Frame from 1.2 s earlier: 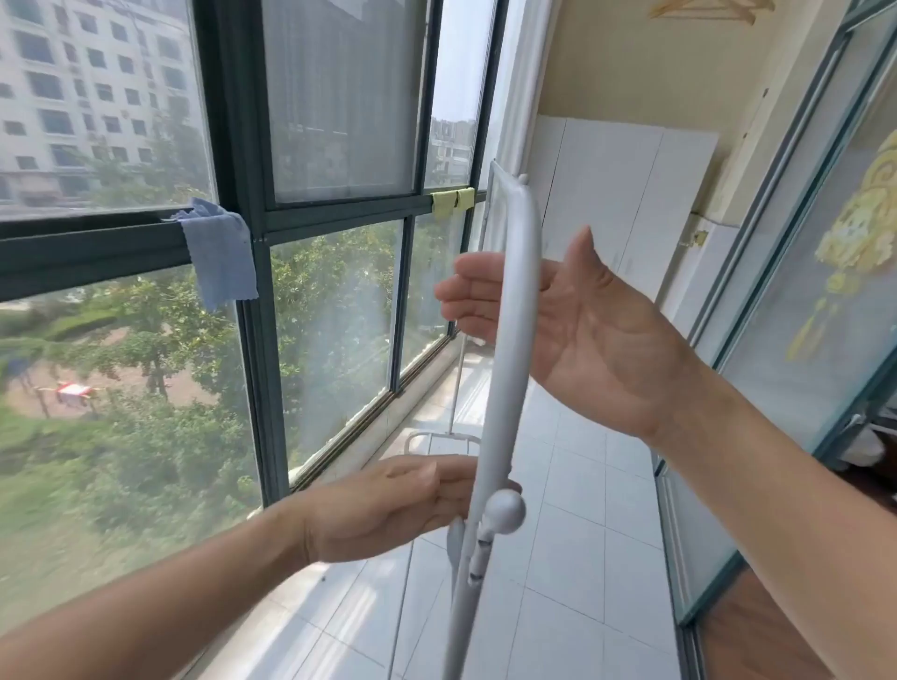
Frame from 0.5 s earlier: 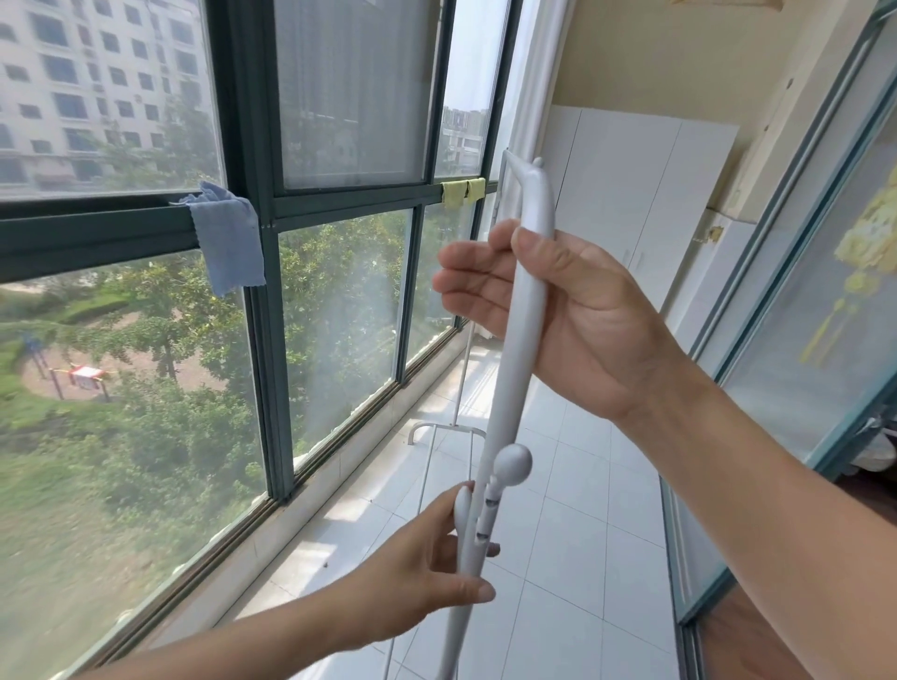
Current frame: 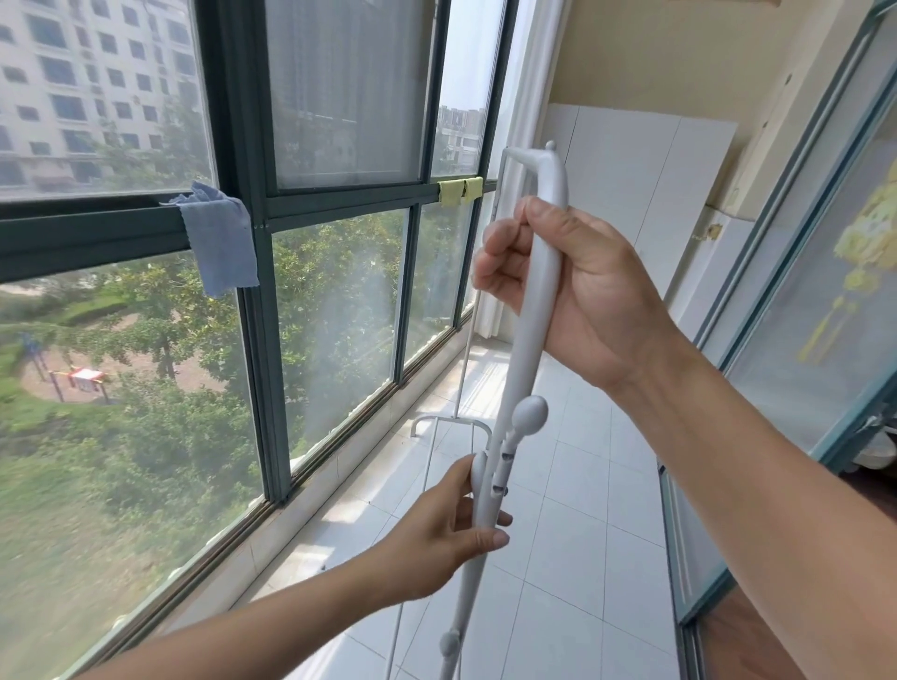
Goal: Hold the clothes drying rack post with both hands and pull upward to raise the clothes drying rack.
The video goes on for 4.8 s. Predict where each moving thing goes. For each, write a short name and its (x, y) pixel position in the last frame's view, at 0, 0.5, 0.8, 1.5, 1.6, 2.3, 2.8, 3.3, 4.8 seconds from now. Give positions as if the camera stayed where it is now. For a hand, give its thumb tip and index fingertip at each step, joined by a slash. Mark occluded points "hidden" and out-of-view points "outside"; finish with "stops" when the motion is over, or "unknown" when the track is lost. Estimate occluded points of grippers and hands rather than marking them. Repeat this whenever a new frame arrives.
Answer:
white metal clothes drying rack: (505, 428) (549, 393) (588, 362) (574, 299) (577, 293) (626, 271) (625, 258) (607, 242) (598, 236)
left hand: (506, 535)/(502, 477) (548, 464)/(541, 419) (583, 425)/(577, 390) (573, 346)/(568, 323) (577, 338)/(571, 316) (625, 306)/(619, 291) (626, 286)/(621, 275) (606, 267)/(604, 256) (602, 255)/(599, 243)
right hand: (521, 209)/(513, 227) (579, 206)/(577, 218) (617, 206)/(616, 216) (589, 190)/(590, 198) (591, 188)/(590, 197) (640, 196)/(642, 200) (637, 193)/(638, 196) (617, 185)/(618, 187) (609, 183)/(607, 186)

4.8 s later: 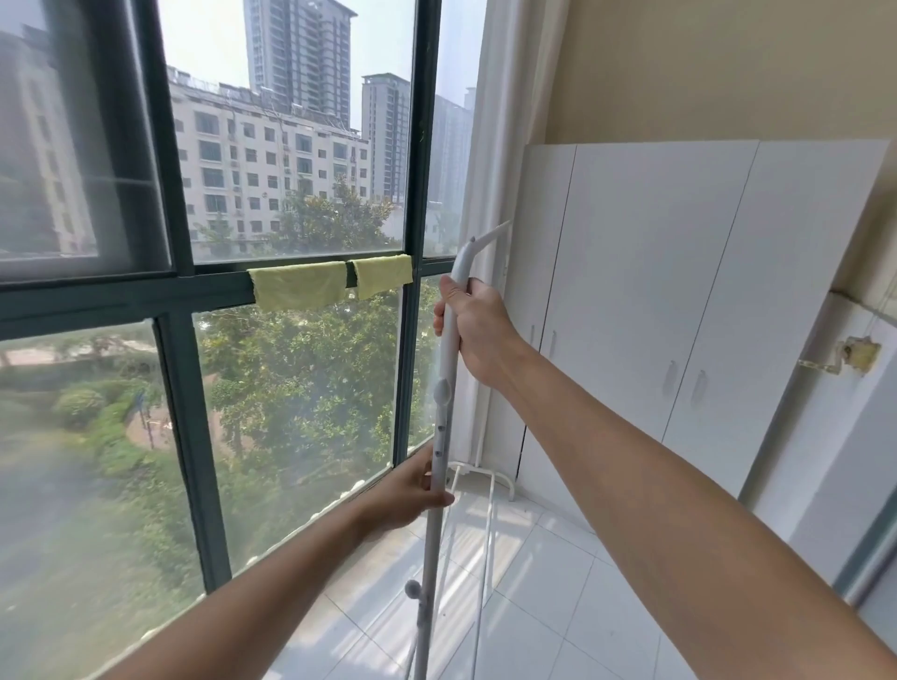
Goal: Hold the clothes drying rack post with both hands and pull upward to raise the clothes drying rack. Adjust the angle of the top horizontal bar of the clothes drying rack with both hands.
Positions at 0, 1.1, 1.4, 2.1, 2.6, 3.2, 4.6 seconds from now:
white metal clothes drying rack: (442, 435) (426, 504) (426, 504) (413, 484) (428, 473) (331, 429) (180, 368)
left hand: (452, 500)/(457, 452) (377, 556)/(391, 570) (379, 548)/(373, 530) (445, 527)/(434, 507) (423, 506)/(414, 487) (328, 466)/(333, 445) (189, 400)/(190, 387)
right hand: (442, 279)/(437, 289) (527, 441)/(493, 447) (490, 430)/(465, 439) (448, 371)/(416, 367) (421, 366)/(403, 354) (320, 329)/(315, 321) (156, 284)/(157, 278)

